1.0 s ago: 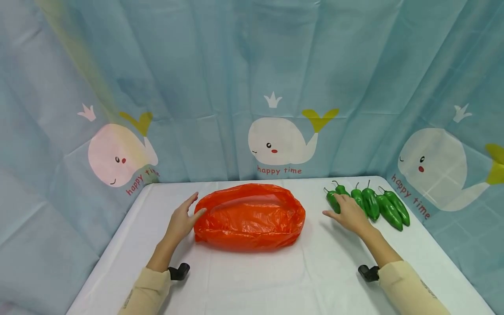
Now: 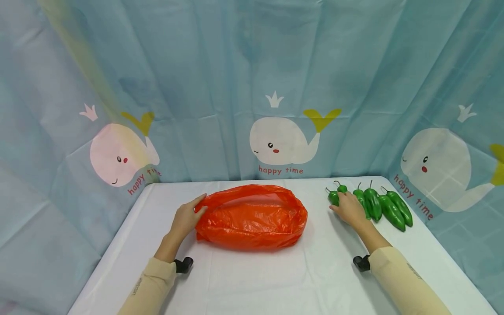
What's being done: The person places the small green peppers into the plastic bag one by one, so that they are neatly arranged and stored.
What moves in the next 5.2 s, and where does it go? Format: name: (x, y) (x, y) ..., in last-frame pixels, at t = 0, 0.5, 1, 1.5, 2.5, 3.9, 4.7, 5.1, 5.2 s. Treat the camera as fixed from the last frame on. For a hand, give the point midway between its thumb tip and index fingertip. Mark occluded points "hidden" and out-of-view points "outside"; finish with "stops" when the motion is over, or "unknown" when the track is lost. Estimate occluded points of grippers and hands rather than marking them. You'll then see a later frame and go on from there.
small green pepper: (335, 201) (335, 203) (334, 203) (334, 203) (331, 206) (303, 188) (281, 189) (267, 194) (263, 195)
right hand: (332, 201) (333, 204) (330, 207) (330, 206) (326, 201) (296, 181) (274, 181) (259, 185) (255, 186)

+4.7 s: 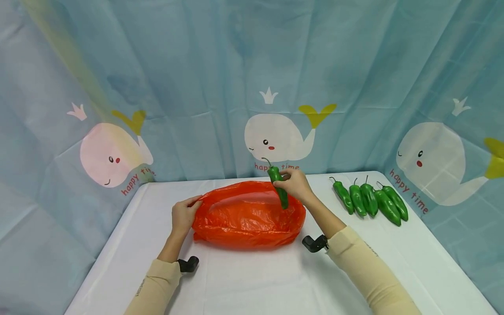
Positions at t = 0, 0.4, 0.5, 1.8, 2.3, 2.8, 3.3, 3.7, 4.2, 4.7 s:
small green pepper: (280, 187) (265, 192) (261, 193) (230, 218) (228, 220) (226, 222) (220, 221) stops
right hand: (272, 179) (257, 183) (253, 184) (220, 214) (218, 218) (218, 218) (214, 216) (211, 222) (229, 213) (269, 191)

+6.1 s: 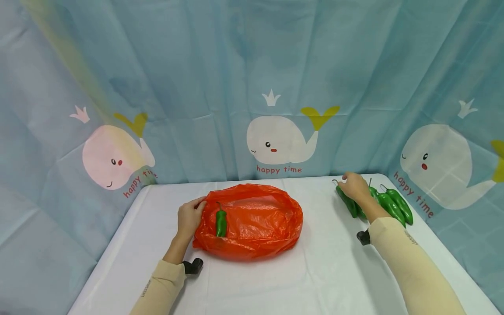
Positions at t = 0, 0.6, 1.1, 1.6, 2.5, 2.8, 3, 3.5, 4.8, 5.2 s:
small green pepper: (346, 200) (346, 200) (343, 200) (343, 201) (344, 201) (344, 201) (344, 201) (343, 202) (321, 189) (308, 186)
right hand: (339, 182) (339, 196) (338, 197) (339, 196) (339, 196) (339, 196) (339, 196) (339, 196) (315, 182) (302, 178)

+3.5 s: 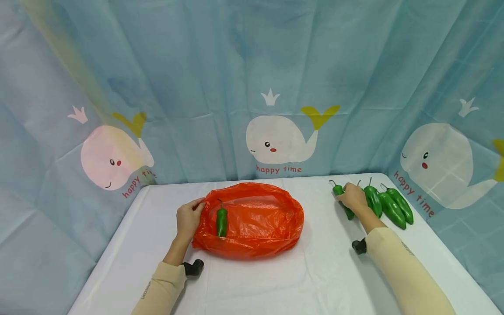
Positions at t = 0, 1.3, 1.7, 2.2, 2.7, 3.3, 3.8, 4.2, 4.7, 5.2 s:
small green pepper: (343, 201) (321, 188) (308, 185) (290, 186) (270, 193) (251, 207) (243, 217) (240, 220) (237, 222) (233, 223)
right hand: (339, 195) (315, 181) (302, 178) (283, 180) (263, 186) (241, 201) (233, 211) (231, 215) (230, 215) (226, 221)

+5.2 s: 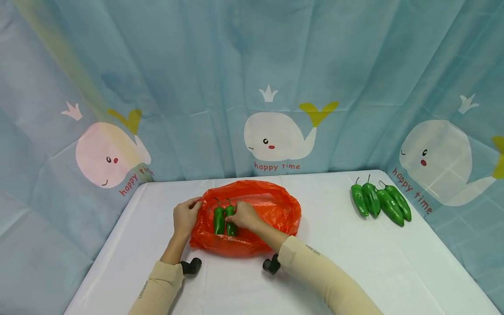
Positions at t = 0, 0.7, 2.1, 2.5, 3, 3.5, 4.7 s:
right hand: (224, 219) (233, 207) (311, 177) (327, 180) (345, 183) (351, 191) (355, 193)

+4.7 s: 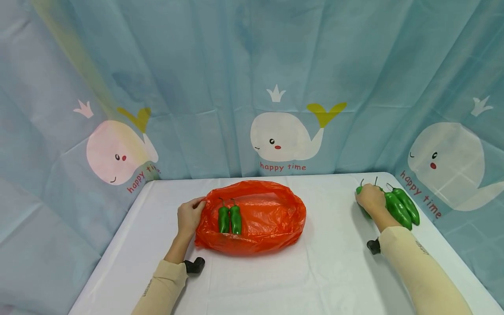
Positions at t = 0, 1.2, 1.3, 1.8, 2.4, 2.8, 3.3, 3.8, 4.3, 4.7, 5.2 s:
small green pepper: (363, 200) (358, 196) (358, 196) (359, 195) (357, 192) (355, 191) (355, 186) (353, 182) (345, 181) (335, 181) (319, 183)
right hand: (361, 195) (355, 193) (354, 194) (355, 190) (353, 185) (351, 184) (350, 178) (349, 174) (339, 172) (330, 172) (314, 175)

